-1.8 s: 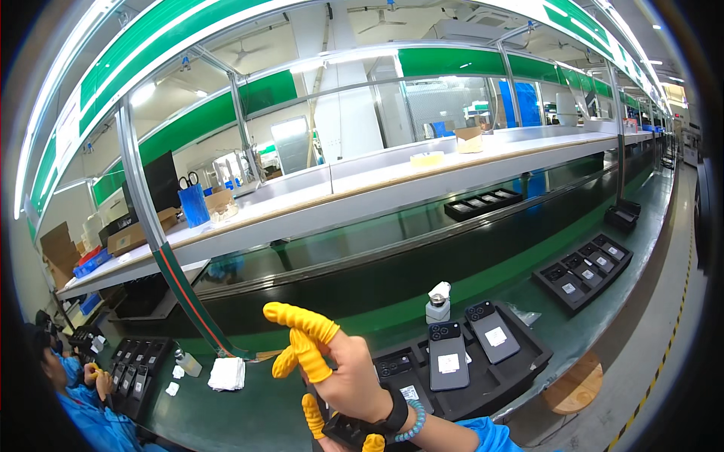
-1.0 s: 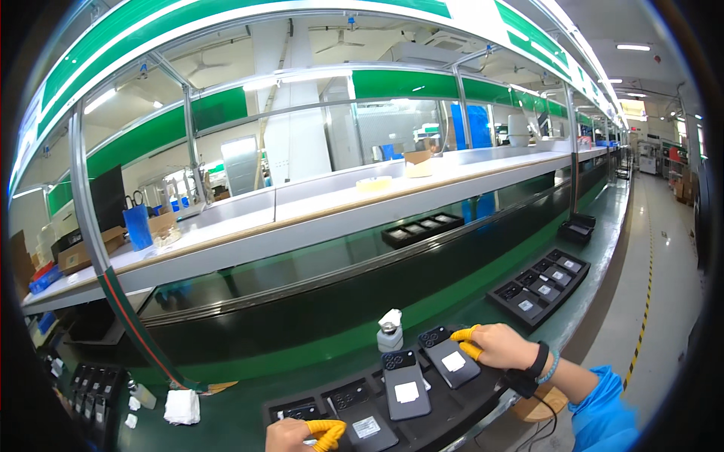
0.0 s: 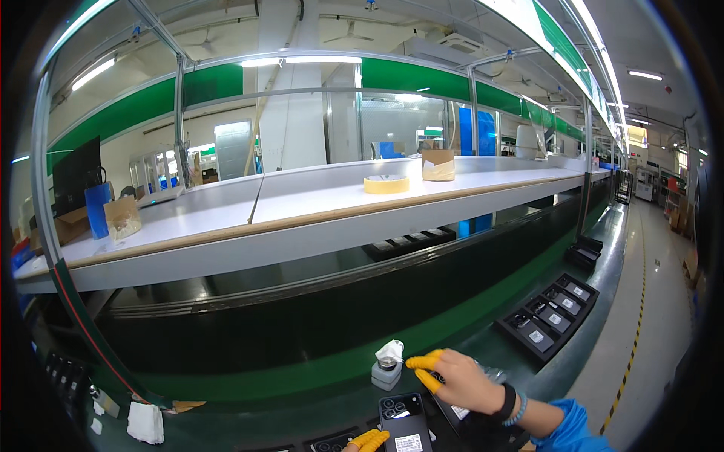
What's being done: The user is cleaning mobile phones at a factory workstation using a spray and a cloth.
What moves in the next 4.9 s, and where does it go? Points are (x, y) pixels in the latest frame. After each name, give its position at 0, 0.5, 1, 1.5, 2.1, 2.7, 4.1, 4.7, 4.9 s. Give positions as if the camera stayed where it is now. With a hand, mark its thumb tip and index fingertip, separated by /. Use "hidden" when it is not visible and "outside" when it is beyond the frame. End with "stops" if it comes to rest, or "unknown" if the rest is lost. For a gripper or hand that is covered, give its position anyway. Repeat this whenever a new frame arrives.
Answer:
dark grey phone with white label: (455, 405) (455, 405) (451, 391) (446, 393) (463, 418) (451, 438) (430, 450) outside outside
dark grey phone with white label: (406, 428) (406, 428) (407, 426) (401, 425) (399, 423) (408, 437) (410, 449) outside outside
left hand: outside/(385, 439) outside/(394, 445) (414, 451)/(388, 422) (434, 437)/(408, 397) (431, 434)/(390, 396) outside/(380, 411) outside/(386, 429) outside outside
right hand: (423, 376)/(413, 363) (423, 384)/(423, 368) (443, 422)/(467, 392) (444, 422)/(464, 395) (472, 446)/(473, 392) outside/(455, 406) outside/(450, 419) outside/(462, 434) outside/(464, 435)

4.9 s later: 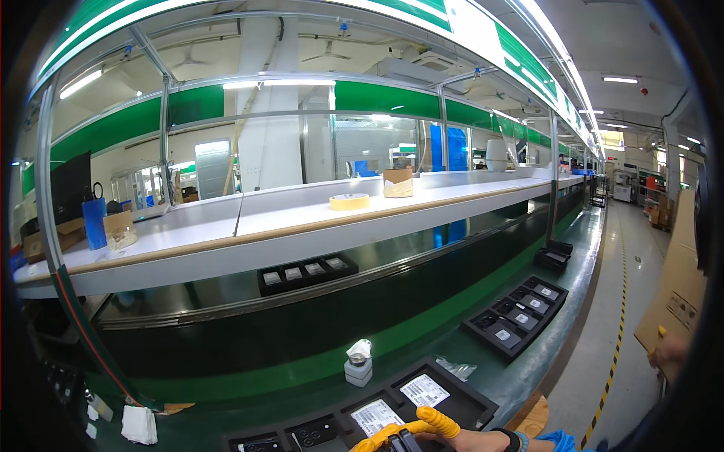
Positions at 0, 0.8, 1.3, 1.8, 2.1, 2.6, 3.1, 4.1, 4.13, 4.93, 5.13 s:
dark grey phone with white label: (409, 442) (420, 445) (397, 442) outside outside outside outside (389, 415) (389, 415) (433, 377) (429, 377)
dark grey phone with white label: (396, 444) (406, 446) (358, 450) outside outside outside outside (329, 434) (328, 435) (365, 429) (386, 420)
left hand: outside/(375, 435) outside/(393, 444) outside outside outside outside outside (286, 424)/(317, 425) (286, 425)/(318, 426) (384, 437)/(332, 404) (404, 425)/(372, 394)
right hand: outside/(419, 410) outside/(420, 419) outside outside outside outside outside (428, 393)/(383, 405) (429, 393)/(383, 404) (431, 388)/(429, 368) (427, 404)/(447, 354)

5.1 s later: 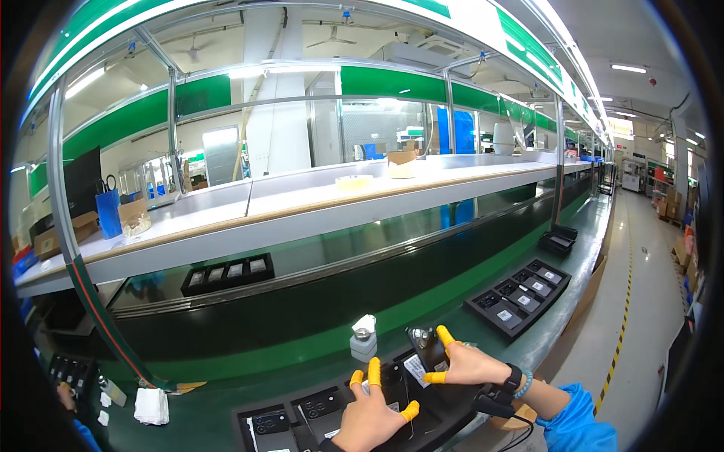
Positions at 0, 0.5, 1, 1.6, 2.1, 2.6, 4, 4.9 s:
dark grey phone with white label: (430, 351) (434, 370) (432, 379) (432, 379) (442, 394) (494, 417) (549, 379) (535, 362)
dark grey phone with white label: (387, 391) (384, 398) (390, 404) (390, 404) (385, 402) (440, 416) (511, 360) (504, 346)
black foam phone tray: (356, 407) (356, 407) (364, 412) (368, 405) (401, 397) (456, 414) (494, 349) (491, 338)
left hand: (404, 397)/(375, 365) (418, 403)/(386, 375) (340, 433)/(308, 400) outside unknown
right hand: (427, 378)/(448, 330) (420, 395)/(433, 368) (447, 384)/(455, 357) (452, 373)/(457, 360) (470, 392)/(478, 388) (529, 405)/(522, 408) (556, 396)/(550, 394) (543, 380)/(547, 372)

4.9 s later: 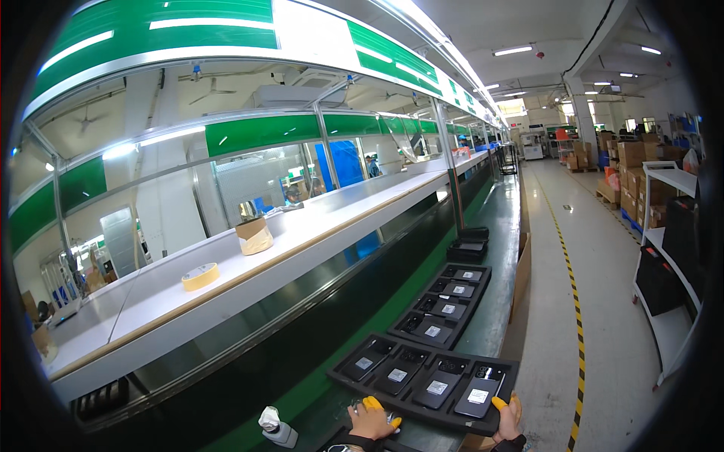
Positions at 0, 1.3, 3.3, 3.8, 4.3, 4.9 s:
left hand: (397, 417)/(375, 407) outside unknown
right hand: (499, 399)/(500, 389) (400, 444)/(399, 437) unknown

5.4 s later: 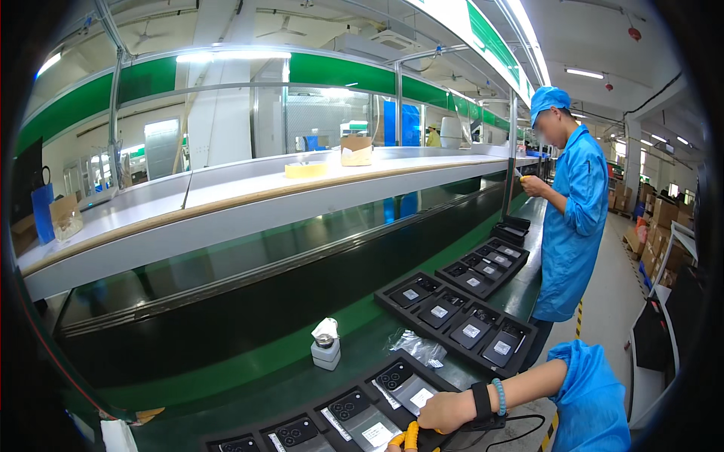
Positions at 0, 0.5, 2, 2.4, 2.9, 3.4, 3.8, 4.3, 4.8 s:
clear plastic protective film: (412, 390) (407, 394) (400, 327) (393, 384) (352, 424) (358, 425) (373, 369) (359, 412) (368, 432)
right hand: (436, 428)/(433, 422) (437, 416)/(428, 412) (414, 305)/(414, 302) (409, 378)/(411, 373) (409, 438)/(384, 434) (375, 449)/(362, 437) (372, 350)/(370, 350) (377, 410)/(368, 405) outside/(378, 451)

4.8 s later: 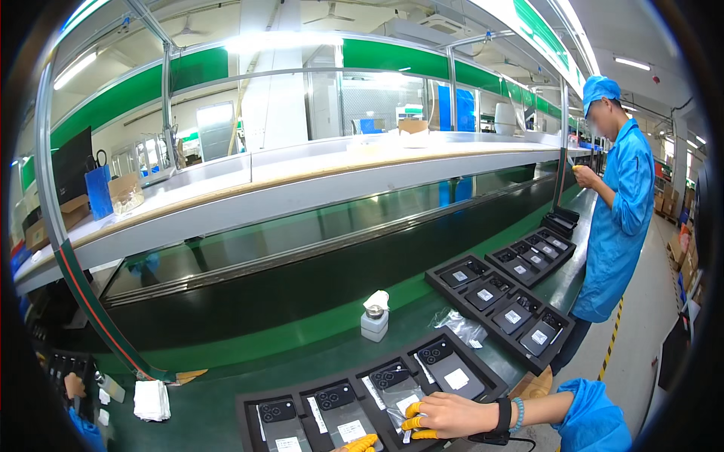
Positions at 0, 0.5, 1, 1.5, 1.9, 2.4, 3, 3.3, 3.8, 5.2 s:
clear plastic protective film: (402, 405) (400, 401) (402, 398) (400, 396) (393, 314) (340, 410) (340, 419) (347, 418) (347, 415) (281, 436)
left hand: (373, 451)/(374, 439) (373, 451)/(374, 439) (381, 451)/(380, 440) outside/(416, 437) unknown
right hand: (422, 432)/(407, 425) (419, 431)/(407, 423) (421, 434)/(414, 427) (418, 406)/(417, 400) (410, 304)/(408, 299) (354, 445)/(348, 433) outside/(344, 449) outside outside/(354, 446) outside

